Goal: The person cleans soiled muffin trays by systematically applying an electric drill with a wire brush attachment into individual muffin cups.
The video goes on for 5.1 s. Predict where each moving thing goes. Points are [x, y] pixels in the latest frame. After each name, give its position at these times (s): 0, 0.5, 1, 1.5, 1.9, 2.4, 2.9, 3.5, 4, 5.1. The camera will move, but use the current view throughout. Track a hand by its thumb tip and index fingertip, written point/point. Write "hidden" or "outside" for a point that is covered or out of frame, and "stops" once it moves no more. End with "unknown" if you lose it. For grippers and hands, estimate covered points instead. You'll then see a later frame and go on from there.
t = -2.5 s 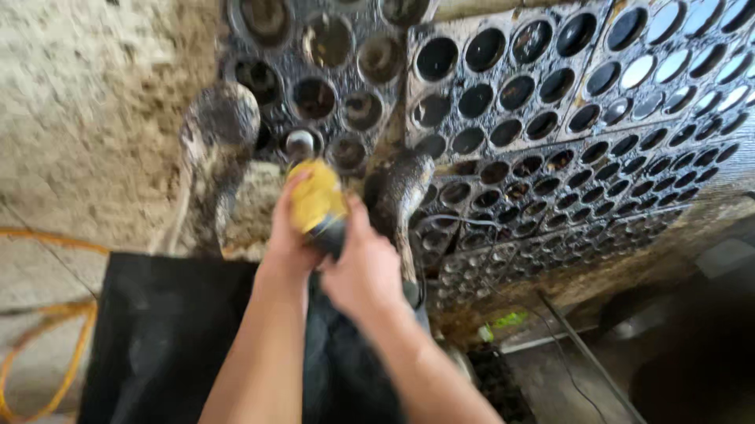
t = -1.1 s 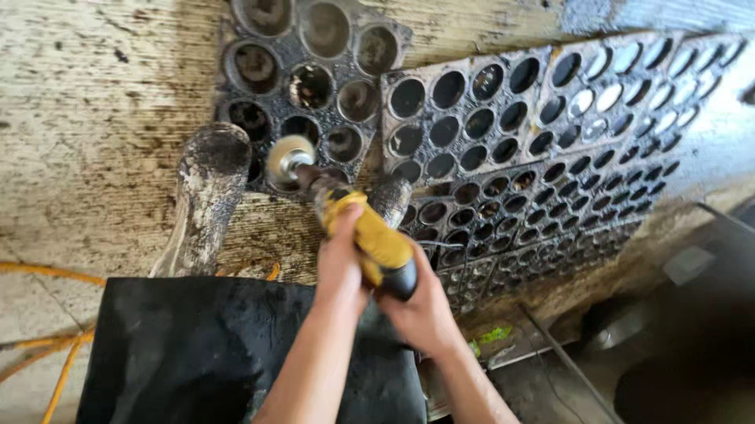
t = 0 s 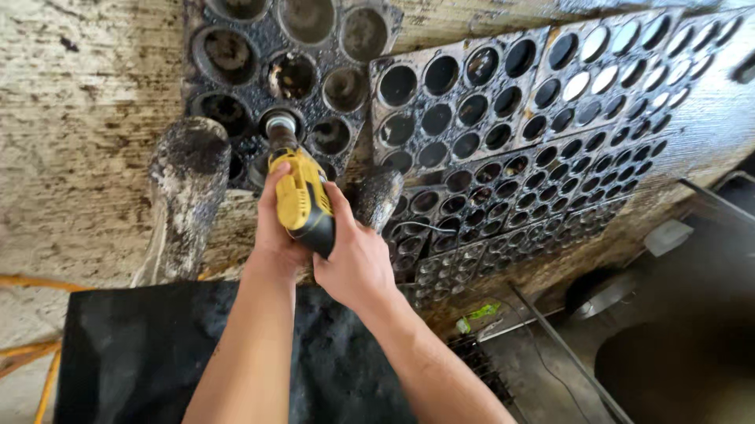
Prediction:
yellow electric drill with wire brush: [301, 194] [308, 197] [371, 167] [305, 144] [321, 143] [322, 142] [325, 140] [313, 146] [327, 125] [367, 193]
left hand: [281, 165]/[310, 164] [287, 170]/[311, 166] [371, 138]/[335, 172] [283, 111]/[311, 113] [298, 107]/[327, 110] [303, 107]/[329, 110] [297, 110]/[326, 110] [295, 202]/[321, 203] [320, 264]/[295, 252] [337, 267]/[315, 245]
right hand: [317, 255]/[333, 174] [334, 258]/[344, 188] [389, 233]/[395, 192] [320, 211]/[343, 129] [343, 204]/[359, 122] [348, 196]/[361, 124] [346, 198]/[356, 115] [339, 204]/[342, 117] [353, 184]/[365, 111] [398, 260]/[419, 181]

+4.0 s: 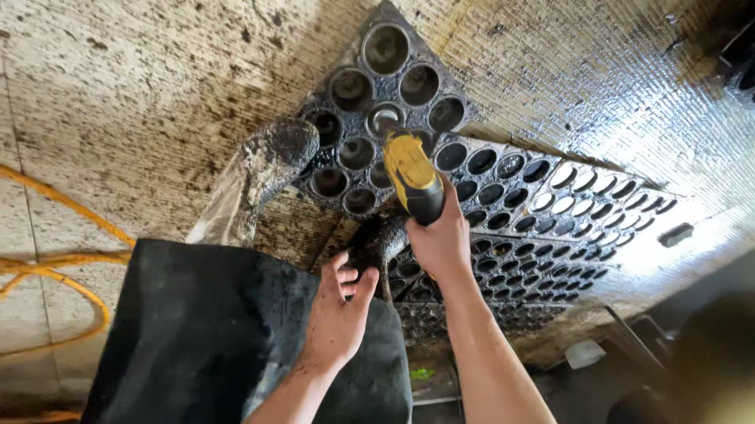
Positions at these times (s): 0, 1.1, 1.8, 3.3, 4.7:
yellow electric drill with wire brush: [409, 171] [428, 231] [405, 401] outside [539, 241]
left hand: [372, 271]/[339, 256] [382, 278]/[356, 256] [393, 355]/[398, 363] outside/[237, 422] [552, 237]/[503, 220]
right hand: [412, 220]/[440, 172] [432, 288]/[469, 236] outside/[442, 421] outside [539, 282]/[563, 256]

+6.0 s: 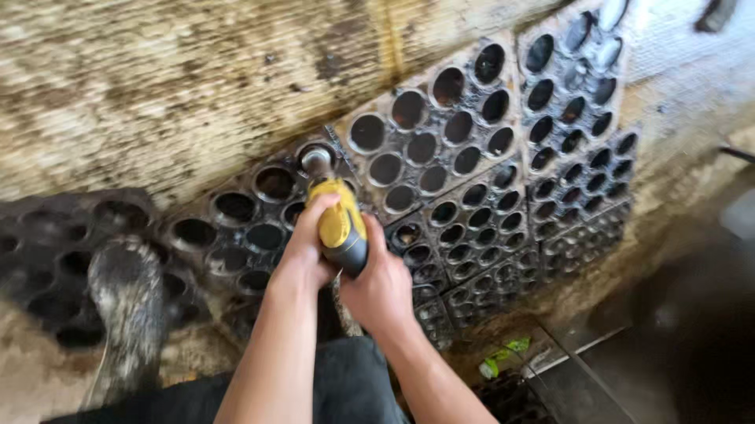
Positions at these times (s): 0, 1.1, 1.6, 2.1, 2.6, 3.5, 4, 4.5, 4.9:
yellow electric drill with wire brush: [336, 218] [337, 242] [279, 250] [303, 247] [312, 238] [290, 242] [289, 243] [259, 264] [246, 246]
left hand: [333, 194]/[347, 188] [351, 221]/[308, 237] [273, 221]/[296, 223] [304, 221]/[321, 221] [300, 225]/[320, 214] [293, 232]/[274, 237] [288, 225]/[298, 226] [242, 254]/[273, 239] [223, 226]/[250, 219]
right hand: [350, 270]/[367, 200] [345, 303]/[351, 255] [292, 309]/[312, 235] [314, 298]/[334, 236] [315, 288]/[330, 223] [300, 320]/[308, 263] [294, 306]/[302, 259] [297, 314]/[291, 248] [267, 297]/[278, 235]

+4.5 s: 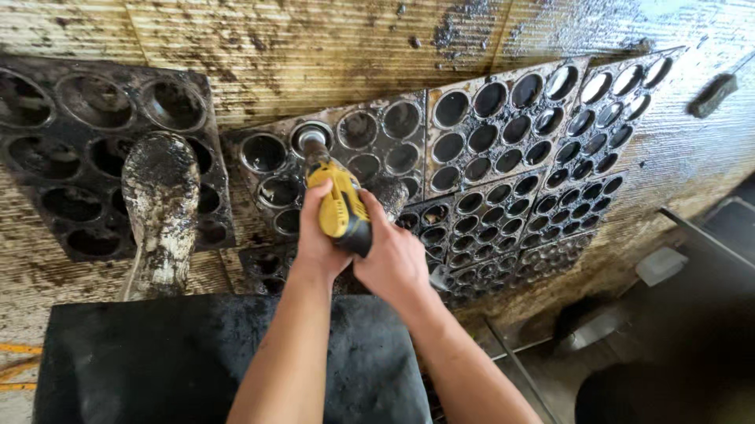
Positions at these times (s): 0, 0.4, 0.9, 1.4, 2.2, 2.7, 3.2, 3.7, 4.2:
yellow electric drill with wire brush: [337, 203] [334, 181] [367, 199] [347, 241] [273, 227] [328, 208] [309, 236] [305, 255] [349, 245]
left hand: [327, 189]/[351, 183] [318, 157]/[335, 157] [360, 180]/[365, 176] [347, 224]/[339, 218] [256, 206]/[297, 203] [337, 173]/[313, 184] [302, 218]/[318, 206] [295, 240]/[310, 227] [351, 234]/[322, 244]
right hand: [364, 258]/[372, 195] [348, 234]/[369, 180] [378, 239]/[398, 189] [360, 299]/[379, 237] [287, 288]/[308, 208] [310, 250]/[332, 191] [316, 284]/[335, 218] [316, 320]/[340, 248] [361, 293]/[365, 252]

